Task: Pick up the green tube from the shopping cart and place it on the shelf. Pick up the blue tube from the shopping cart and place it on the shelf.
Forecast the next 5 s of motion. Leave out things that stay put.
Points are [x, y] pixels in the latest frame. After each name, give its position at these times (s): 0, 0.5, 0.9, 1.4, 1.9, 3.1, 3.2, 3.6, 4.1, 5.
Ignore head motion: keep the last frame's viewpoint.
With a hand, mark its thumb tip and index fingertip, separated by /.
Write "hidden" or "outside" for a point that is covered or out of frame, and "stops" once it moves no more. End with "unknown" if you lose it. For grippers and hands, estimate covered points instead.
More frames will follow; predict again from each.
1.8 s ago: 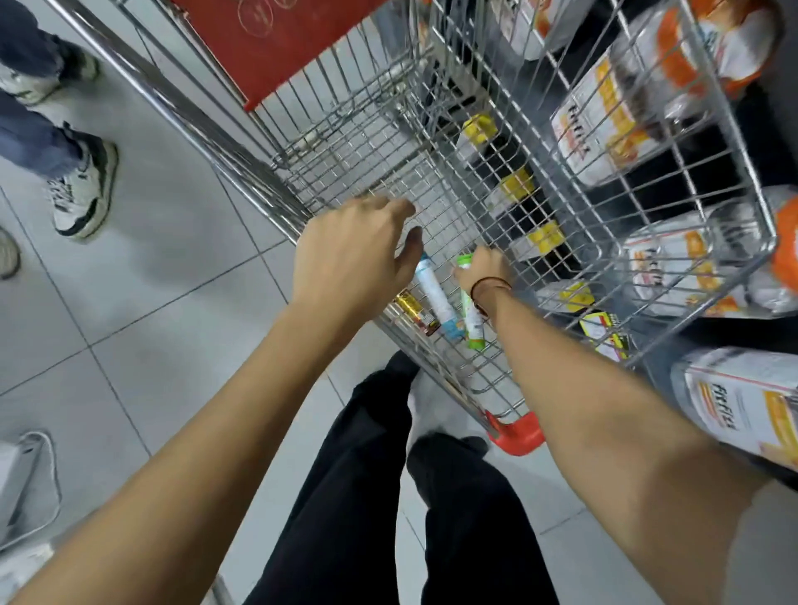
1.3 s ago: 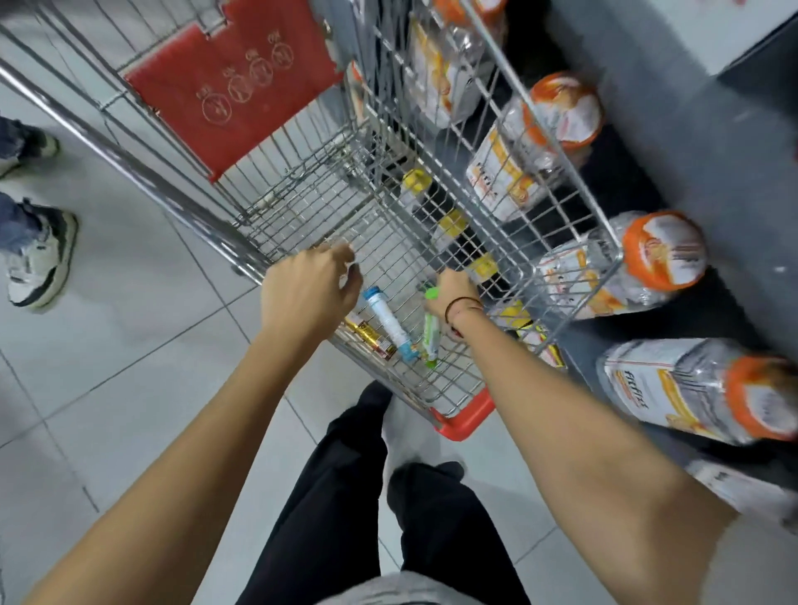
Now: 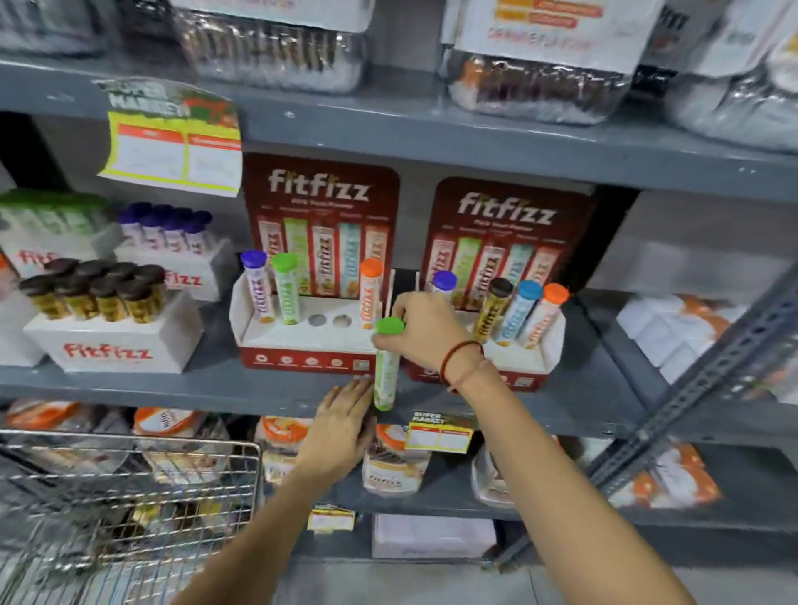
green tube: [387, 364] [472, 313] [476, 294] [464, 299] [459, 307] [473, 304] stops
blue tube: outside outside outside outside outside outside outside outside outside [194, 512]
left hand: [370, 420]/[369, 387] [419, 424]/[407, 401] [420, 427]/[409, 393] [413, 428]/[411, 388] [414, 428]/[410, 390] [101, 570]/[107, 559] outside outside outside [100, 578]/[91, 552]
right hand: [369, 339]/[394, 328] [467, 279]/[497, 281] [481, 271]/[480, 254] [480, 275]/[466, 257] [474, 289]/[457, 266] [205, 452]/[207, 449] [166, 499]/[170, 500] outside outside [209, 497]/[189, 482]

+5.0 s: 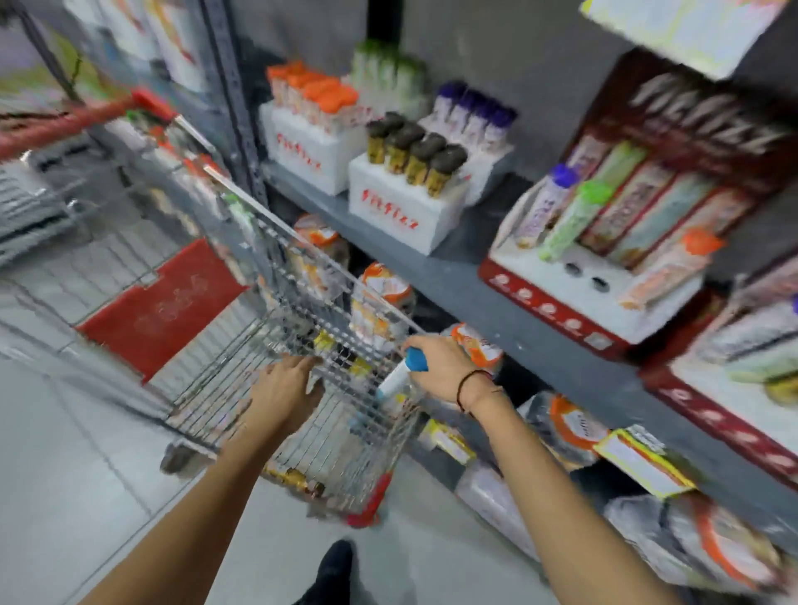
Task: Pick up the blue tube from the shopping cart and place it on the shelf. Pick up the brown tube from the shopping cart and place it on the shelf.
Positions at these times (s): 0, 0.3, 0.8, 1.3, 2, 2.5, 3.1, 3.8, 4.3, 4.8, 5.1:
blue tube: [399, 375] [526, 356] [626, 355] [639, 270] [630, 252] [623, 258] stops
left hand: [324, 376]/[322, 354] [462, 344]/[473, 326] [518, 365]/[527, 326] [502, 359]/[530, 321] [501, 358]/[529, 319] [498, 358]/[528, 321] [470, 331]/[488, 301] [230, 383]/[233, 366] [214, 384]/[213, 373] [215, 386]/[213, 380] [213, 387]/[213, 383]
right hand: [415, 372]/[401, 349] [557, 348]/[536, 324] [649, 314]/[665, 310] [670, 227]/[686, 217] [651, 201]/[678, 216] [632, 220]/[666, 228] [639, 216]/[658, 216] [328, 370]/[334, 373] [270, 455]/[274, 451] [263, 468]/[265, 450] [273, 455]/[276, 440]

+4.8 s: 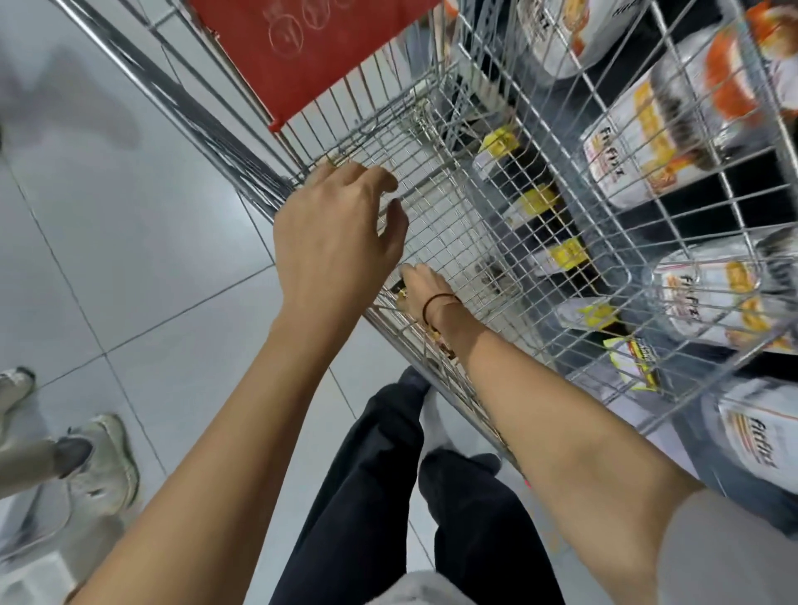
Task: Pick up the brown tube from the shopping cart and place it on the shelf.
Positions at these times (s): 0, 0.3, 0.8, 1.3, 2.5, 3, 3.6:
brown tube: [421, 319] [443, 320] [568, 301] outside hidden hidden hidden
left hand: [393, 193]/[388, 178] [390, 193]/[387, 182] [396, 213]/[394, 206] [777, 236]/outside outside outside outside
right hand: [398, 299]/[404, 276] [421, 299]/[426, 277] [593, 302]/[593, 292] outside unknown

